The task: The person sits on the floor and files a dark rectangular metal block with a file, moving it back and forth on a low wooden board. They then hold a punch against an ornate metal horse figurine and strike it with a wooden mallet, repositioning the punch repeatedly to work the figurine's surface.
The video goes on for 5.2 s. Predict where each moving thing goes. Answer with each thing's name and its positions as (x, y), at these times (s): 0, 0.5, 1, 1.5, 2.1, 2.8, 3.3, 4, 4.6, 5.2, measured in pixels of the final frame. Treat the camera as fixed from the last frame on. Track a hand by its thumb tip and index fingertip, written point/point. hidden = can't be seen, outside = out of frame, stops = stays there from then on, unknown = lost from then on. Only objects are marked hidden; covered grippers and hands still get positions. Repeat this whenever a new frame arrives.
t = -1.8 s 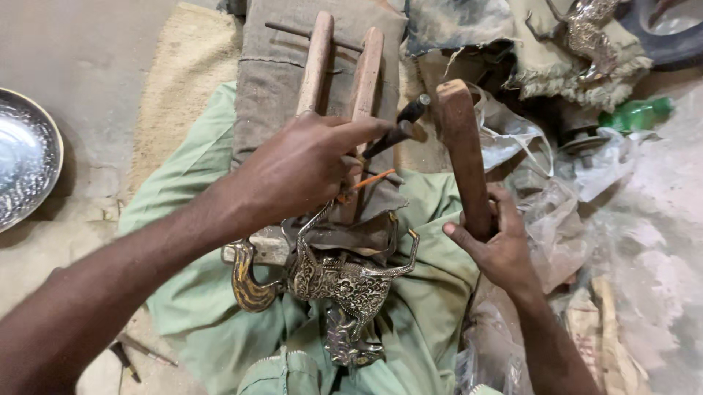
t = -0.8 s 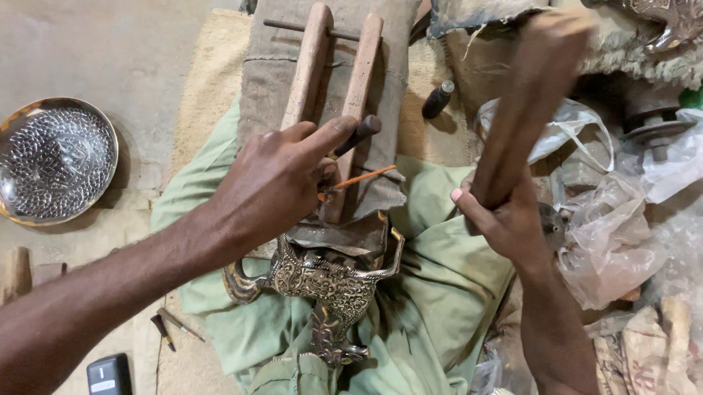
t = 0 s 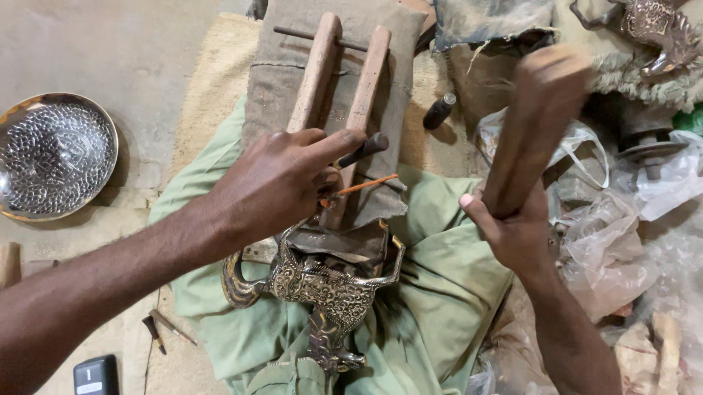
wooden mallet stick: (525, 143) (445, 164) (510, 152) (505, 159) (475, 138) (557, 142) (606, 144) (527, 175) (532, 171) (542, 160)
dark metal punch: (358, 153) (362, 156) (365, 155) (366, 168) (354, 152) (377, 156) (383, 158) (393, 163) (391, 158) (398, 151)
left hand: (333, 178)/(362, 131) (336, 175)/(368, 145) (343, 180)/(378, 147) (330, 182)/(373, 159) (325, 171)/(364, 136) (341, 181)/(383, 139) (340, 184)/(398, 149) (342, 177)/(401, 147) (353, 167)/(403, 143) (350, 162)/(408, 132)
right hand: (466, 196)/(483, 184) (462, 204)/(481, 184) (463, 202)/(491, 192) (455, 196)/(473, 186) (489, 182)/(514, 154) (502, 184)/(532, 167) (497, 193)/(514, 189) (501, 213)/(535, 193) (510, 223)/(546, 184) (546, 208)/(587, 168)

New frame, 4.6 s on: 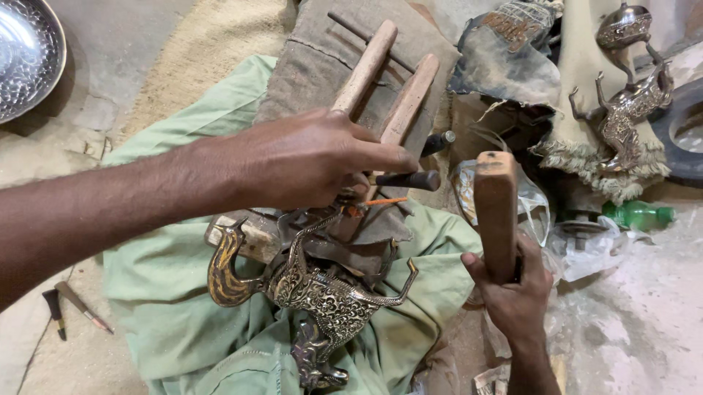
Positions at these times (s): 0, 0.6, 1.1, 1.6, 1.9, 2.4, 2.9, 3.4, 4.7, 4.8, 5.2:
wooden mallet stick: (498, 219) (511, 213) (507, 174) (512, 172) (641, 182) (688, 195) (542, 195) (528, 196) outside (522, 146) (635, 111)
dark metal punch: (403, 180) (412, 175) (400, 158) (407, 160) (411, 161) (413, 165) (419, 169) (414, 162) (378, 142) (377, 146) (385, 146)
left hand: (360, 177)/(420, 170) (358, 172)/(428, 161) (350, 167)/(417, 143) (346, 174)/(418, 139) (356, 173)/(420, 145) (359, 178)/(422, 151) (362, 171)/(433, 153) (360, 170)/(425, 148) (355, 162)/(387, 123) (351, 162)/(389, 123) (368, 169)/(397, 131)
right hand: (468, 260)/(507, 234) (502, 255)/(547, 230) (525, 215)/(554, 188) (532, 219)/(566, 193) (545, 219)/(574, 206) (545, 233)/(578, 223) (530, 238)/(571, 214) (527, 240)/(571, 203) (604, 159)/(658, 121) (654, 173)/(645, 149) (616, 193)/(670, 158)

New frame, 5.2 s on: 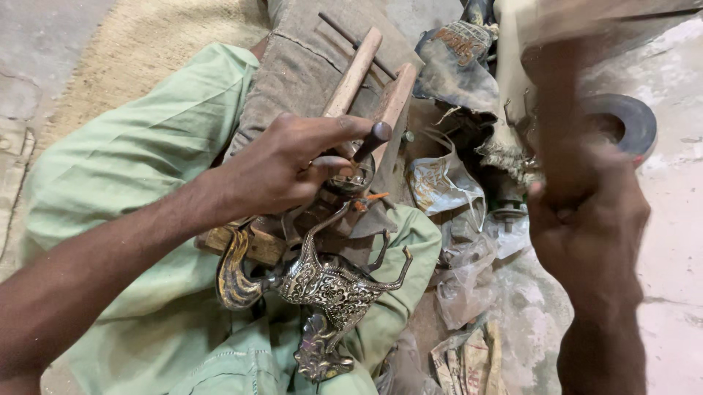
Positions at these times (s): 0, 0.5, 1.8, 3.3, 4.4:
wooden mallet stick: (562, 121) (486, 156) (631, 90) (465, 128) (435, 219)
dark metal punch: (369, 145) (376, 147) (343, 126) (330, 139) (359, 132)
left hand: (351, 166)/(383, 131) (357, 168)/(392, 132) (334, 151)/(353, 116) (322, 161)/(340, 129) (340, 162)/(366, 121)
right hand: (549, 185)/(586, 157) (564, 193)/(568, 173) (538, 155)/(569, 129) (543, 171)/(552, 125) (395, 253)/(419, 241)

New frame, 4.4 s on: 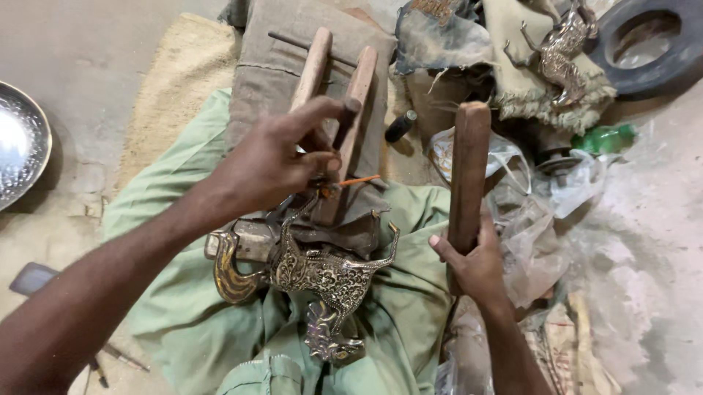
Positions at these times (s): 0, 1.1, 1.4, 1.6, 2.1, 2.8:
wooden mallet stick: (467, 192) (400, 186) (445, 188) (452, 183) (413, 185) (453, 175)
dark metal punch: (344, 125) (335, 159) (336, 159) (337, 161) (337, 161) (329, 166)
left hand: (333, 158)/(348, 113) (293, 167)/(348, 149) (295, 165)/(343, 152) (300, 170)/(344, 153) (307, 174)/(343, 148) (296, 165)/(341, 151)
right hand: (432, 236)/(456, 218) (416, 224)/(445, 194) (418, 227)/(449, 192) (423, 225)/(453, 190) (430, 222)/(455, 188) (441, 213)/(474, 185)

